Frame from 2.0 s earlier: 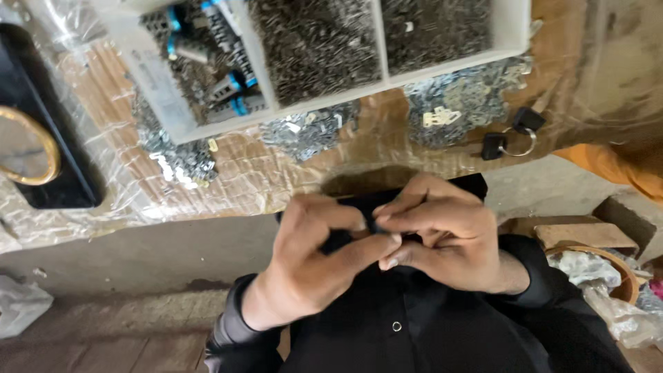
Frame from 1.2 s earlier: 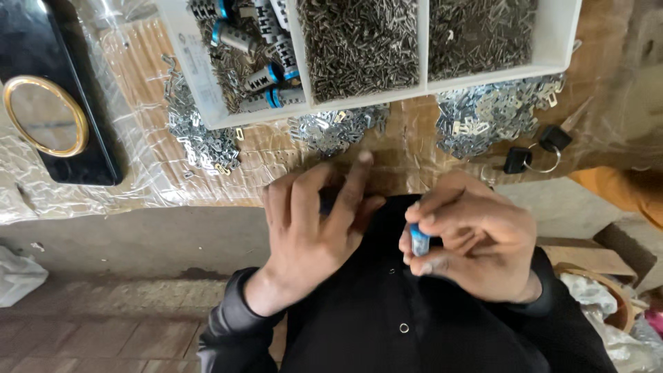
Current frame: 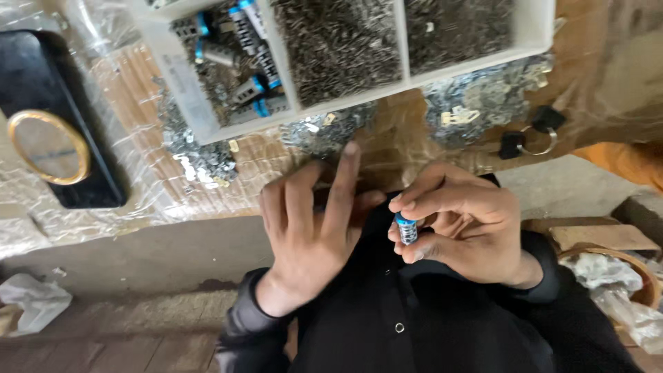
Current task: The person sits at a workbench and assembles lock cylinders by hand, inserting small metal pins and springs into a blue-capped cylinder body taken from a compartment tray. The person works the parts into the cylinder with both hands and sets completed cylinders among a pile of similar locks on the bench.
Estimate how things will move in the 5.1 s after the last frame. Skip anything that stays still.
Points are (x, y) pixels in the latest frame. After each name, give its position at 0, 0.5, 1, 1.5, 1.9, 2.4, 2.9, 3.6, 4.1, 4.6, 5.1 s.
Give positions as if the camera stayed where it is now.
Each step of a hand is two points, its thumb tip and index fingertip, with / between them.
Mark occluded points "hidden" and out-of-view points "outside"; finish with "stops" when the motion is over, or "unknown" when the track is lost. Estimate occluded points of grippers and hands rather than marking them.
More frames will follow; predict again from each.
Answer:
blue-capped lock cylinder: (407, 229) (424, 251) (414, 237) (416, 229) (402, 235) (424, 242) (416, 226) (436, 225) (368, 206) (364, 210) (394, 248)
left hand: (361, 203)/(351, 176) (332, 204)/(326, 177) (331, 203)/(332, 197) (387, 226)/(391, 223) (392, 252)/(393, 236) (354, 211)/(354, 201) (402, 239)/(409, 238) (374, 211)/(383, 177) (343, 218)/(343, 215) (350, 228)/(355, 221) (390, 260)/(378, 242)
right hand: (412, 250)/(405, 209) (431, 268)/(426, 232) (416, 255)/(414, 222) (423, 244)/(420, 208) (413, 255)/(405, 226) (427, 261)/(425, 223) (424, 243)/(419, 208) (438, 240)/(439, 208) (387, 235)/(382, 199) (376, 238)/(370, 203) (408, 271)/(394, 243)

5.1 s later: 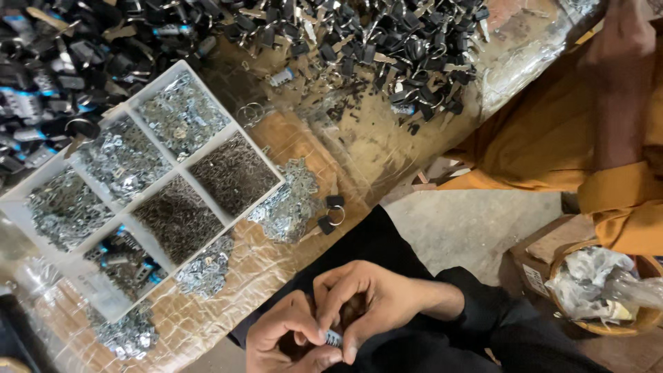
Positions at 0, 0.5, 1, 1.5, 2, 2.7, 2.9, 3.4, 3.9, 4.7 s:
blue-capped lock cylinder: (331, 338) (326, 330) (372, 257) (331, 264) (286, 314) (298, 296) (307, 309) (305, 302) hidden hidden
pair of black-headed keys on a ring: (333, 213) (333, 213) (335, 206) (270, 320) (281, 333) (279, 343) (292, 334) hidden hidden hidden
left hand: (338, 352)/(320, 339) (335, 347)/(317, 327) (334, 234)/(323, 206) (268, 298)/(258, 291) (281, 328)/(269, 313) (282, 327)/(273, 322) (295, 326)/(287, 325) (292, 325)/(294, 310) (159, 286)/(147, 270) (134, 270)/(113, 254)
right hand: (349, 353)/(325, 333) (340, 347)/(318, 327) (382, 262)/(368, 252) (334, 269)/(322, 262) (297, 315)/(281, 311) (304, 299)/(294, 295) (314, 304)/(307, 300) (310, 317)/(300, 307) (271, 255)/(264, 238) (256, 198)/(250, 179)

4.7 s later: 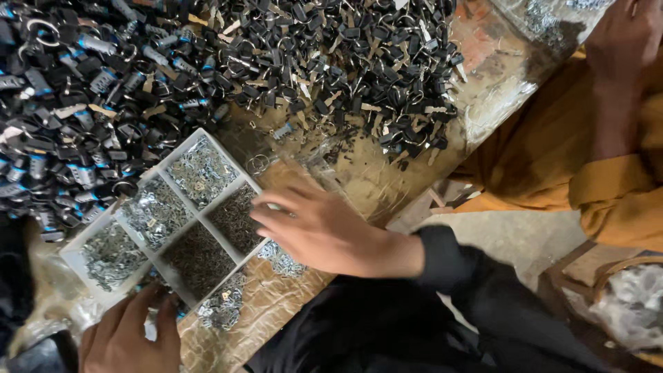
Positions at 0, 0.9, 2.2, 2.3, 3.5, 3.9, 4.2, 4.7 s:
blue-capped lock cylinder: hidden (179, 230) (217, 236) (219, 233) (221, 251) (211, 250) (205, 250) (195, 249)
left hand: (166, 305)/(148, 291) (171, 283)/(157, 280) (218, 257)/(207, 250) (227, 255)/(215, 246) (213, 265)/(192, 270) (206, 308)/(191, 298) (201, 304)/(185, 300) (245, 340)/(263, 340)
right hand: (268, 235)/(262, 219) (176, 247)/(161, 236) (230, 248)/(205, 225) (231, 243)/(207, 222) (235, 261)/(224, 243) (226, 283)/(204, 280) (221, 296)/(191, 291) (209, 262)/(183, 242)

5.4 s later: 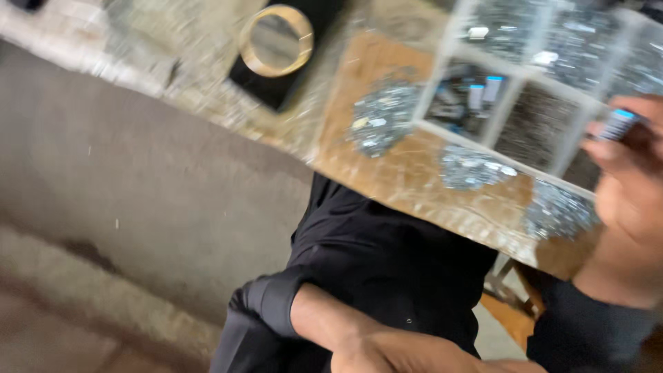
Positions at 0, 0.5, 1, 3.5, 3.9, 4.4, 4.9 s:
blue-capped lock cylinder: (616, 125) (629, 128) (511, 112) (540, 122) (542, 123) (546, 126) (537, 128)
left hand: outside (360, 287)/(370, 309) (300, 145)/(290, 152) outside (467, 372)/(503, 371) (440, 362)/(459, 364) unknown
right hand: (594, 146)/(617, 121) (591, 153)/(621, 121) (494, 134)/(530, 95) (528, 142)/(558, 104) (530, 145)/(555, 108) (533, 144)/(557, 108) (523, 148)/(554, 109)

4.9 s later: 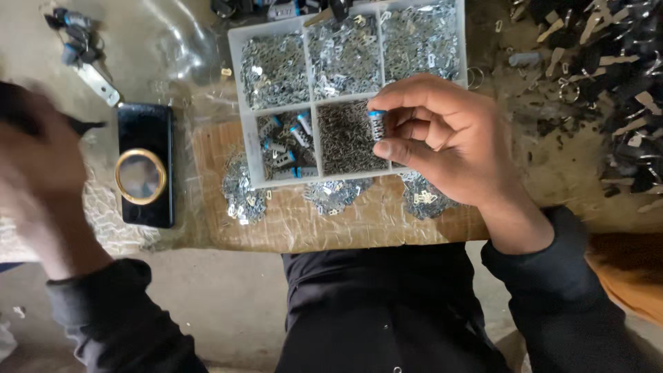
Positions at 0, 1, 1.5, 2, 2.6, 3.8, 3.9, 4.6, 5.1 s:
blue-capped lock cylinder: (377, 125) (401, 109) (426, 85) (455, 58) (392, 124) (379, 144) (374, 146) (392, 133) (386, 144)
right hand: (381, 145)/(377, 106) (401, 127)/(405, 98) unknown

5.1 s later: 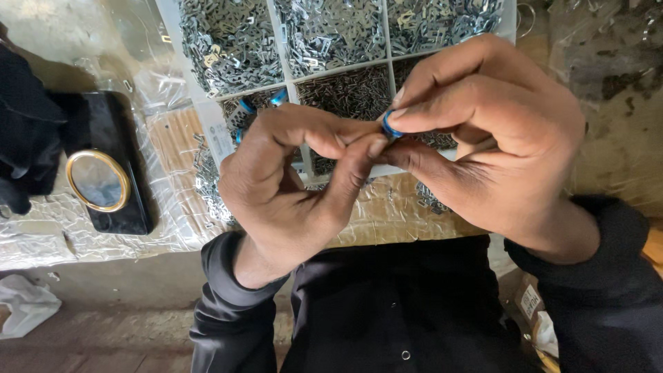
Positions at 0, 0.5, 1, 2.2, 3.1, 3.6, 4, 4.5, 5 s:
blue-capped lock cylinder: (392, 126) (392, 107) (379, 121) (393, 120) (388, 81) (540, 247) (495, 235) (542, 238) (536, 182)
pair of black-headed keys on a ring: hidden hidden hidden hidden hidden hidden hidden (405, 265) (476, 196)
left hand: (370, 143)/(333, 143) (360, 121)/(347, 110) (368, 131)/(334, 106) (356, 135)/(327, 127) (327, 113)/(323, 98) unknown
right hand: (382, 143)/(400, 116) (391, 129)/(406, 83) (385, 137)/(388, 104) (384, 134)/(415, 98) (380, 111)/(405, 54) (520, 260)/(556, 239) (483, 249)/(507, 228) (528, 247)/(568, 223) (508, 202)/(561, 171)

